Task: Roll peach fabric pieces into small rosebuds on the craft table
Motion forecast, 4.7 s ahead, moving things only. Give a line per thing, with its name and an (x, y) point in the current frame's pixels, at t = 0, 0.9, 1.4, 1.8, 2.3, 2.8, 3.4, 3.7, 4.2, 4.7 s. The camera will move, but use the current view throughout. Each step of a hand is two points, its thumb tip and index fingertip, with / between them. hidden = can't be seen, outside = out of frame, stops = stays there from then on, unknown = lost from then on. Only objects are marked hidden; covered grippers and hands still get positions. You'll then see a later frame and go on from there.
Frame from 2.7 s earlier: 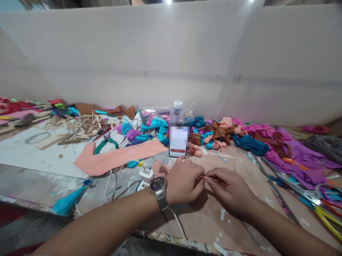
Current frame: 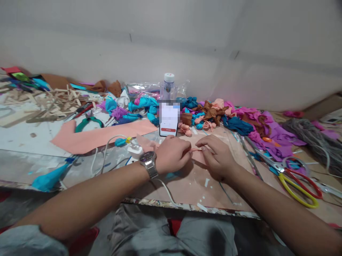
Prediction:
left hand: (192, 152)/(186, 155) (192, 152)/(188, 157) (192, 153)/(189, 156) (192, 153)/(189, 156) (190, 152)/(188, 158) (192, 149)/(190, 157) (194, 150)/(192, 151) stops
right hand: (203, 148)/(196, 148) (195, 153)/(193, 154) (194, 153)/(193, 155) (194, 154)/(193, 154) (195, 153)/(194, 153) stops

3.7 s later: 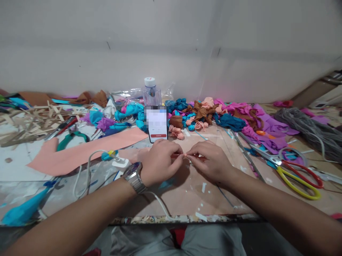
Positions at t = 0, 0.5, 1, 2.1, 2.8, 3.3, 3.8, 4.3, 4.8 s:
left hand: (184, 155)/(182, 158) (184, 156)/(184, 157) (187, 156)/(184, 158) (188, 160)/(185, 160) (185, 159)/(183, 162) (186, 158)/(183, 162) (182, 156)/(183, 165) stops

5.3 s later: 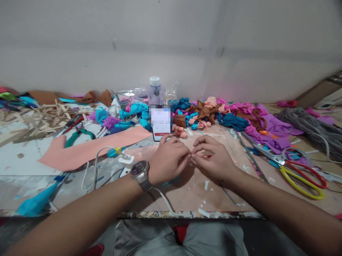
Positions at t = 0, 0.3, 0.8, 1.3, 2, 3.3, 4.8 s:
left hand: (190, 156)/(187, 160) (193, 157)/(187, 161) (192, 156)/(187, 159) (189, 154)/(185, 158) (186, 153)/(185, 157) (191, 151)/(188, 160) (186, 151)/(186, 155)

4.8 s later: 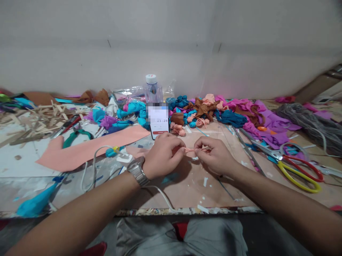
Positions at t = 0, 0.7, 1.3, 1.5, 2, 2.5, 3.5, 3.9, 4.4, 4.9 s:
left hand: (184, 149)/(184, 152) (186, 150)/(186, 154) (182, 149)/(183, 152) (184, 150)/(184, 153) (183, 152)/(183, 154) (179, 154)/(186, 148) (182, 152)/(188, 148) (182, 151)/(188, 149) (186, 150)/(185, 153) (186, 153)/(185, 155)
right hand: (197, 150)/(197, 154) (197, 149)/(195, 155) (196, 150)/(197, 154) (193, 152)/(195, 155) (195, 150)/(197, 154) (196, 149)/(198, 153) (193, 152)/(192, 151) (192, 153)/(191, 152) (189, 155)/(190, 156) (190, 154)/(190, 158)

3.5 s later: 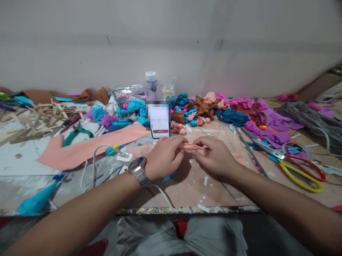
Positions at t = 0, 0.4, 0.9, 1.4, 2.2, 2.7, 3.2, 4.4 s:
left hand: (183, 151)/(188, 147) (183, 150)/(189, 148) (187, 148)/(186, 152) (187, 152)/(185, 154) (187, 154)/(187, 158) (186, 154)/(187, 158) stops
right hand: (193, 151)/(193, 150) (193, 152)/(192, 151) (190, 154)/(190, 155) (191, 153)/(191, 157) stops

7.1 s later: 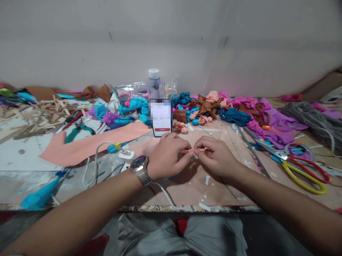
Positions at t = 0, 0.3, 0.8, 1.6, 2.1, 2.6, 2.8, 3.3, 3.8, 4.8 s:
peach fabric strip with rolled edge: (193, 152) (194, 152) (194, 155) (193, 151) (194, 157) stops
left hand: (194, 154)/(190, 155) (195, 155)/(189, 157) (195, 157)/(189, 159) (193, 153)/(189, 155) (190, 156)/(186, 157) (189, 157)/(184, 159) (189, 157)/(184, 159) (190, 156)/(186, 158) (191, 156)/(185, 159) (188, 154)/(186, 148)
right hand: (195, 151)/(195, 154) (194, 153)/(196, 157) (196, 156)/(197, 159) (194, 152)/(193, 154) (198, 140)/(191, 140) (155, 102)/(134, 108) (158, 104)/(140, 114) (161, 108)/(144, 116) (162, 111)/(146, 118) unknown

